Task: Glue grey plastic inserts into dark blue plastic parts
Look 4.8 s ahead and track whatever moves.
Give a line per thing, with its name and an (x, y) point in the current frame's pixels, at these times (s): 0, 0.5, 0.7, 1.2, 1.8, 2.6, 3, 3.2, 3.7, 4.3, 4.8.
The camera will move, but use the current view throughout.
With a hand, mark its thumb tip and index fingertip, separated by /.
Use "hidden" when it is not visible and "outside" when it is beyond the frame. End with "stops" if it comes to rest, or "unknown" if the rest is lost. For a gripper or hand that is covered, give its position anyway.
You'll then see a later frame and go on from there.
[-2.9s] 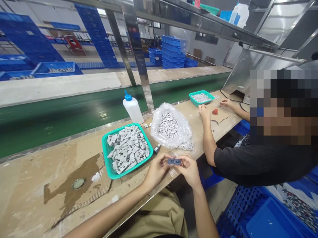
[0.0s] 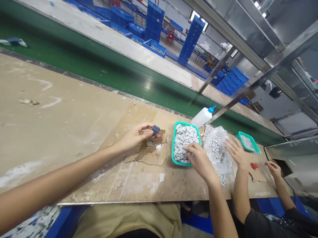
dark blue plastic part: (156, 130) (146, 125) (145, 125) (147, 129) (143, 123) (142, 123) (140, 123) (141, 123) (147, 133) (150, 139) (150, 140)
grey plastic insert: hidden (187, 147) (183, 142) (161, 139) (149, 140) (146, 143) (146, 143) (145, 143) (157, 134) (152, 137) (151, 137)
left hand: (157, 133)/(157, 131) (146, 125)/(148, 126) (146, 125)/(148, 127) (148, 131)/(148, 129) (144, 126)/(145, 123) (143, 124)/(146, 124) (141, 121)/(146, 125) (143, 123)/(145, 125) (147, 136)/(149, 132) (150, 143)/(153, 137) (150, 142)/(153, 139)
right hand: (188, 154)/(181, 148) (186, 148)/(183, 146) (183, 141)/(181, 138) (159, 140)/(160, 137) (154, 144)/(151, 140) (150, 146)/(146, 143) (150, 146)/(145, 144) (151, 146)/(146, 144) (161, 138)/(159, 133) (159, 141)/(153, 135) (158, 142)/(150, 135)

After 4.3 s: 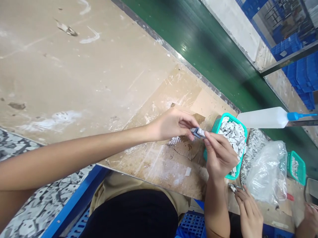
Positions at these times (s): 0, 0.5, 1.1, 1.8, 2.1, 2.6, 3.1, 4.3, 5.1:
dark blue plastic part: (196, 133) (195, 132) (193, 133) (193, 130) (188, 130) (194, 146) (203, 146) (198, 151) (194, 78)
grey plastic insert: (201, 132) (199, 131) (196, 130) (200, 126) (193, 123) (202, 150) (210, 154) (203, 162) hidden
left hand: (195, 138)/(201, 132) (194, 136)/(199, 132) (194, 138)/(197, 132) (198, 132)/(201, 126) (189, 131)/(194, 123) (202, 143)/(202, 143) (203, 158)/(212, 142) (200, 161)/(204, 155) (200, 83)/(189, 75)
right hand: (206, 140)/(206, 133) (204, 140)/(203, 132) (205, 141)/(199, 131) (220, 140)/(230, 127) (235, 142)/(249, 131) (204, 149)/(204, 148) (214, 153)/(213, 156) (202, 174)/(204, 136) (254, 168)/(255, 157)

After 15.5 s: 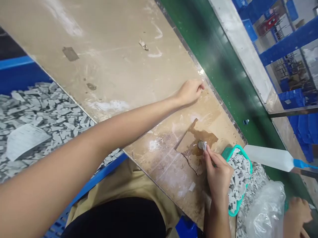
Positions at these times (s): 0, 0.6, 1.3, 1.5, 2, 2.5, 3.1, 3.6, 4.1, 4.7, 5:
grey plastic insert: (205, 145) (203, 145) (202, 144) (199, 143) (190, 138) (193, 137) (212, 149) (210, 148) (204, 143) (196, 128) (192, 127)
dark blue plastic part: (246, 122) (246, 122) (246, 122) (246, 122) (240, 109) (230, 92) (207, 145) (206, 149) (205, 145) (195, 133) (191, 131)
left hand: (198, 89)/(204, 91) (197, 91)/(203, 95) (197, 90)/(204, 89) (205, 91)/(212, 89) (231, 100)/(234, 106) (248, 104)/(240, 99) (223, 164)/(227, 161) (220, 160)/(227, 156) (222, 156)/(226, 152) (215, 137)/(219, 137) (213, 137)/(216, 138)
right hand: (207, 154)/(204, 147) (205, 153)/(202, 146) (206, 154)/(204, 146) (209, 155)/(206, 144) (210, 154)/(206, 143) (216, 155)/(213, 144) (235, 170)/(244, 164) (228, 166)/(239, 161) (225, 163)/(229, 152) (277, 183)/(280, 174) (254, 172)/(251, 164)

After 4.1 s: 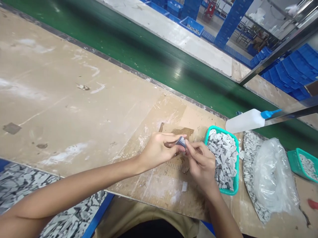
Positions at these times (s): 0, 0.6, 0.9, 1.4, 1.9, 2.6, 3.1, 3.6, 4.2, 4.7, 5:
grey plastic insert: (183, 140) (172, 130) (169, 131) hidden hidden (162, 75) stops
dark blue plastic part: (181, 142) (170, 136) (167, 136) (172, 84) (166, 79) (159, 72) stops
dark blue plastic part: hidden (240, 109) (240, 109) (240, 109) (240, 109) (234, 97) (189, 107) (84, 133) (115, 129) (126, 127) (162, 131)
grey plastic insert: hidden hidden hidden hidden hidden (225, 137) (194, 143) (175, 143) (174, 143) (176, 141) (192, 140)
left hand: (185, 147)/(189, 140) (174, 132)/(178, 131) (175, 133)/(178, 132) (179, 89)/(176, 83) (187, 93)/(189, 83) (213, 101)/(214, 97) (178, 104)/(180, 100) (171, 108)/(171, 107) (170, 111)/(172, 107) (174, 116)/(176, 113) (179, 136)/(181, 130)
right hand: (191, 151)/(183, 141) (239, 146)/(240, 136) (228, 144)/(225, 138) (215, 153)/(207, 145) (218, 153)/(214, 149) (226, 141)/(224, 134) (198, 148)/(194, 139) (178, 149)/(177, 145) (178, 151)/(175, 144) (181, 149)/(178, 142) (198, 146)/(195, 139)

